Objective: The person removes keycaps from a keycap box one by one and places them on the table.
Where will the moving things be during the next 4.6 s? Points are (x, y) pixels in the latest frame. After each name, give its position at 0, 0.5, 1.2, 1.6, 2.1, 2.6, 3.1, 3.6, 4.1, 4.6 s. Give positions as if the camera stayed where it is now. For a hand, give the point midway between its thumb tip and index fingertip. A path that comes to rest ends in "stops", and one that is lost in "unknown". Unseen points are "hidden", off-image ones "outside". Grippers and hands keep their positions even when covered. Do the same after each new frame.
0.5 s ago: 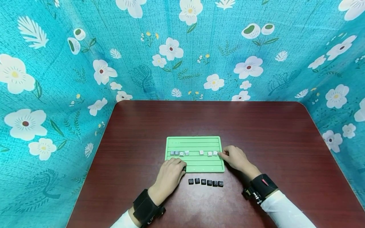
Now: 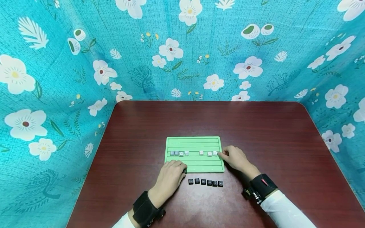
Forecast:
black keycap: (185, 171) (185, 175) (185, 180) stops
left hand: (181, 171) (182, 175) (182, 181) (182, 181) (183, 182) (183, 177) (182, 170) (179, 164) (174, 162) (172, 162)

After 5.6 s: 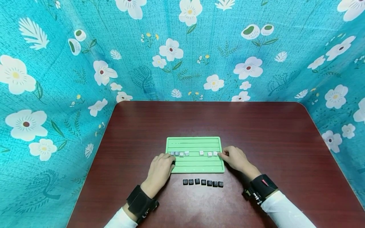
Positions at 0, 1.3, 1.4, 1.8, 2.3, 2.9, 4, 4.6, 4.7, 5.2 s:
black keycap: (173, 163) (176, 166) (176, 167) (177, 170) (178, 173) (179, 178) (179, 181) (180, 183) (180, 183) hidden
left hand: (171, 163) (173, 166) (173, 167) (174, 170) (175, 173) (176, 178) (177, 181) (178, 174) (178, 173) (185, 167)

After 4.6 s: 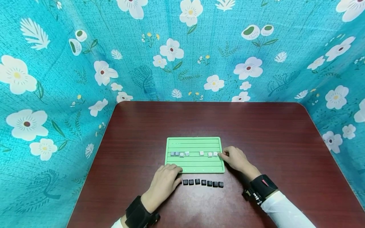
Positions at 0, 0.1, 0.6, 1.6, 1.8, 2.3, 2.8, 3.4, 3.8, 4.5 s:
left hand: (178, 174) (179, 173) (185, 167) (198, 156) (200, 155) (209, 154) (213, 154) stops

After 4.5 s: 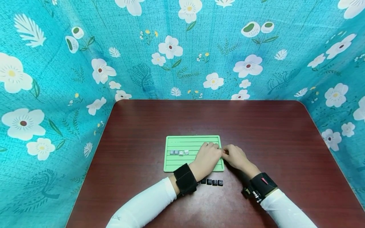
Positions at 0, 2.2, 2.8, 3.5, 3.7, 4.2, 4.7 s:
left hand: (214, 154) (218, 180) (220, 188) (220, 191) stops

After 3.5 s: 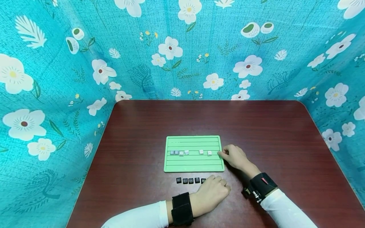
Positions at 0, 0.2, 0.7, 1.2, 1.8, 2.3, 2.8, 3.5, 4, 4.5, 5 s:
left hand: (220, 191) (220, 191) (219, 192) (219, 192) (220, 189) (215, 174) (210, 166) (207, 157) (205, 153) stops

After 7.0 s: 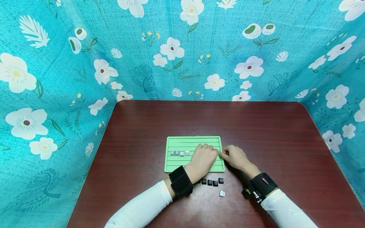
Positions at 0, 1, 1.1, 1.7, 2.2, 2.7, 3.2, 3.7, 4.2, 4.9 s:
white keycap: hidden hidden hidden (214, 162) (214, 165) (214, 169) (214, 173) hidden hidden hidden
left hand: (210, 154) (209, 159) (209, 159) (209, 161) (209, 163) (208, 167) (208, 171) (208, 176) (208, 181) (209, 186)

